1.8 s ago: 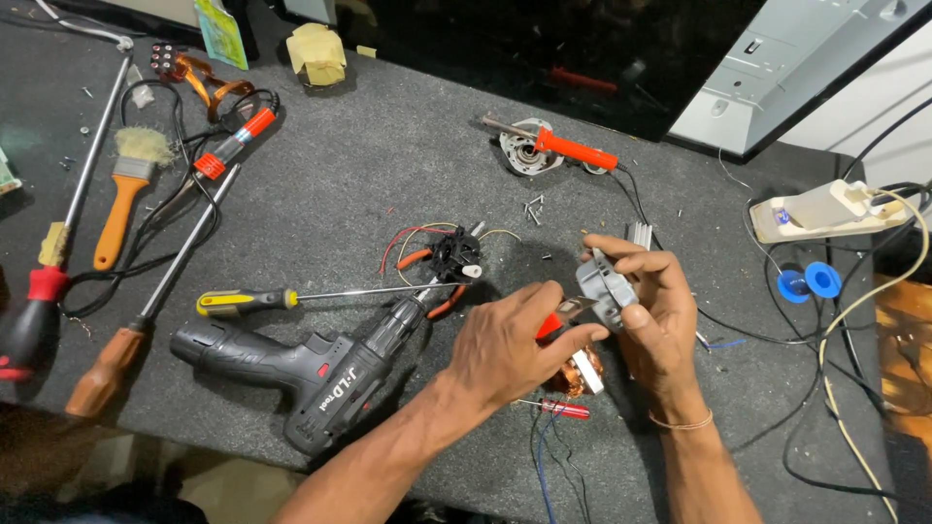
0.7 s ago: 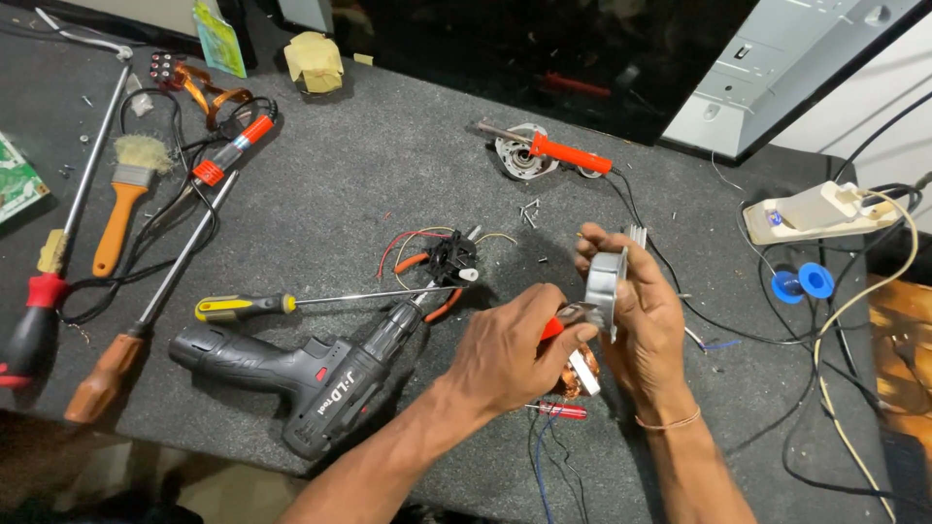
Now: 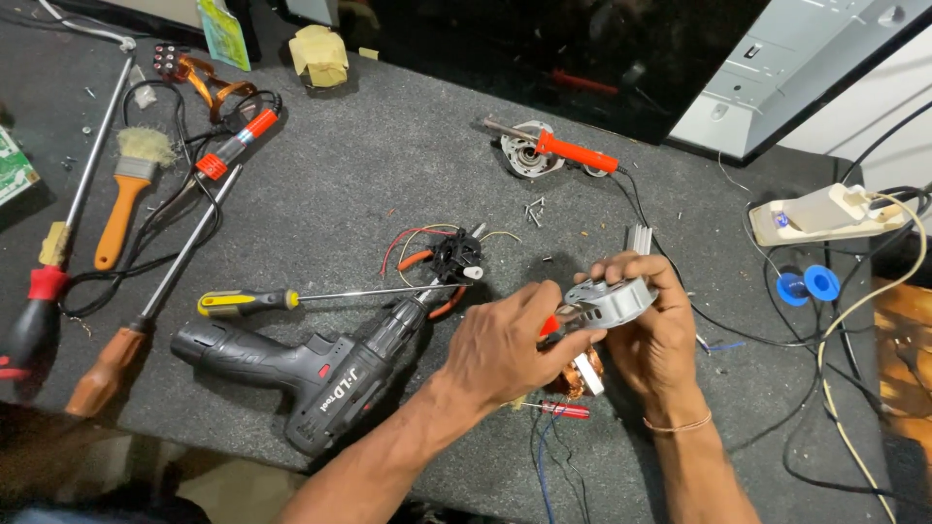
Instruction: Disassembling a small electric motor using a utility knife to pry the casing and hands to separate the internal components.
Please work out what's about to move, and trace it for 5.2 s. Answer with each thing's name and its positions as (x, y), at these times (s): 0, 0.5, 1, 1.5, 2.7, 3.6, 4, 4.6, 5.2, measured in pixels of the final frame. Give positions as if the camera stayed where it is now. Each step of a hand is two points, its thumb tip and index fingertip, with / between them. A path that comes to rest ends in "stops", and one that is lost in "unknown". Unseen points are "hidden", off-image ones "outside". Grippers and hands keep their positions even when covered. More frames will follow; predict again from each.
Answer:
right hand: (623, 290)/(632, 275) (629, 317)/(619, 280) (630, 314)/(619, 278) stops

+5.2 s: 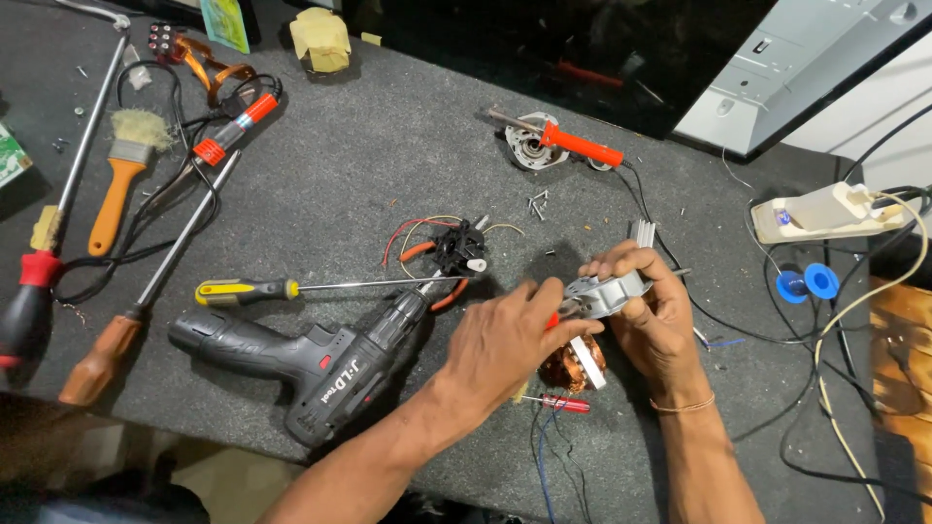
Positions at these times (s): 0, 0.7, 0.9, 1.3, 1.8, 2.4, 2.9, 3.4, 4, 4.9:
left hand: (591, 319)/(552, 313) (588, 321)/(549, 315) (585, 321)/(543, 309) (587, 320)/(552, 315) (585, 318)/(541, 309) (585, 320)/(547, 314) (590, 331)/(542, 316) (585, 320)/(542, 314) (584, 314)/(545, 319) (571, 312)/(531, 311)
right hand: (632, 305)/(619, 276) (628, 305)/(615, 277) (627, 305)/(616, 278) (623, 305)/(611, 277) (619, 305)/(610, 275) (628, 304)/(615, 276) (633, 315)/(620, 281) (618, 312)/(612, 278) (612, 307)/(608, 277) (595, 303)/(602, 274)

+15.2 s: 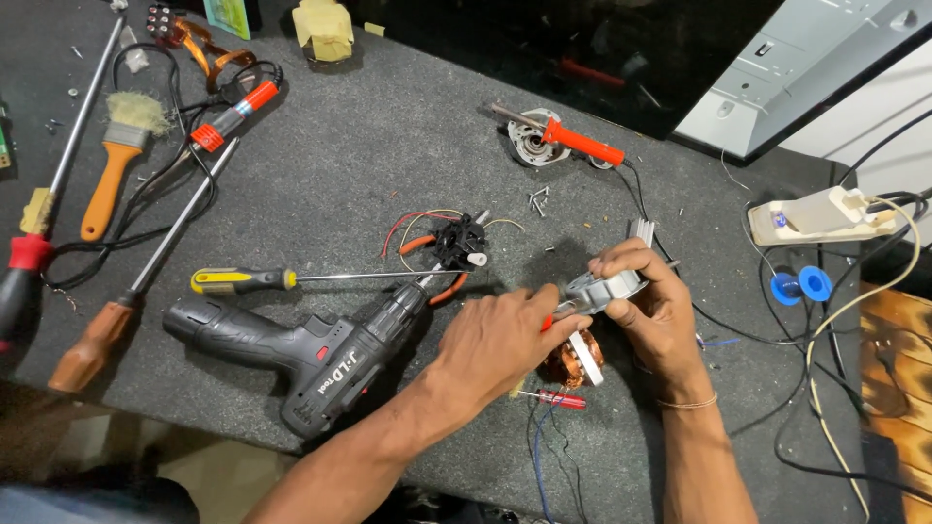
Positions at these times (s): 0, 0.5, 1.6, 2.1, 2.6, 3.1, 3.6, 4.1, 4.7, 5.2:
red-handled cutting tool: (552, 319) (555, 317) (553, 316) (553, 316) (551, 304) (549, 305) (542, 302) (546, 304) (552, 313) (559, 318)
left hand: (584, 314)/(547, 315) (582, 312)/(548, 306) (584, 312)/(545, 314) (587, 311)/(547, 312) (597, 312)/(553, 311) (601, 320)/(567, 291) (592, 306)/(565, 285) (598, 315)/(573, 280) (598, 319)/(573, 294) (604, 325)/(560, 321)
right hand: (610, 302)/(605, 274) (611, 304)/(605, 274) (605, 298)/(602, 269) (611, 299)/(602, 268) (607, 308)/(601, 272) (607, 316)/(601, 257) (585, 319)/(646, 214) (604, 315)/(630, 225) (669, 291)/(616, 218) (672, 278)/(622, 214)

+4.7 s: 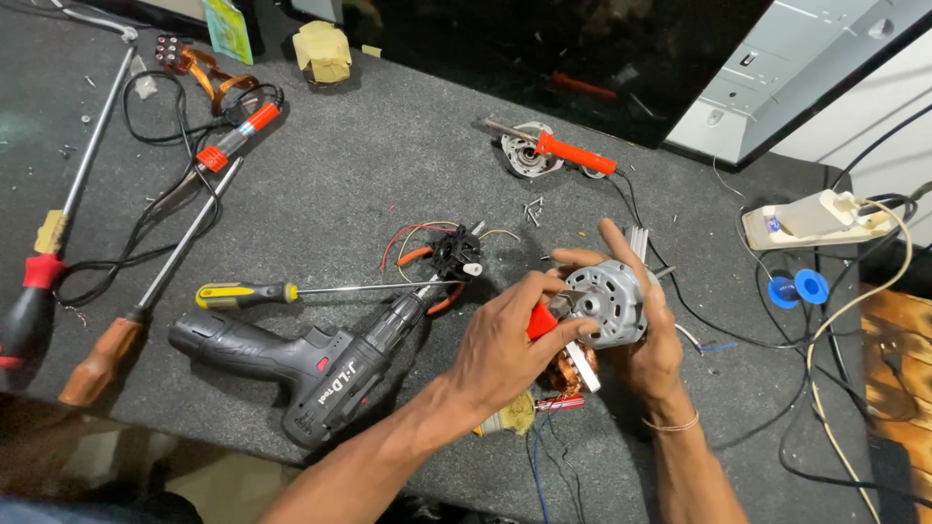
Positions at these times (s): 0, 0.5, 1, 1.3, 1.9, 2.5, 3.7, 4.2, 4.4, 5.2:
red-handled cutting tool: (545, 319) (552, 323) (553, 329) (548, 323) (549, 320) (558, 333) (547, 328) (554, 336) stops
left hand: (589, 323)/(565, 299) (595, 329)/(553, 326) (589, 330)/(552, 335) (590, 323)/(545, 332) (593, 321)/(548, 331) (601, 344)/(559, 333) (591, 338)/(540, 323) (595, 342)/(549, 333) (593, 336)/(544, 324) (588, 334)/(544, 333)
right hand: (656, 294)/(605, 224) (661, 282)/(612, 221) (649, 293)/(611, 223) (670, 267)/(614, 224) (628, 278)/(588, 238) (637, 268)/(595, 253) (665, 312)/(596, 269) (643, 299)/(611, 266) stops

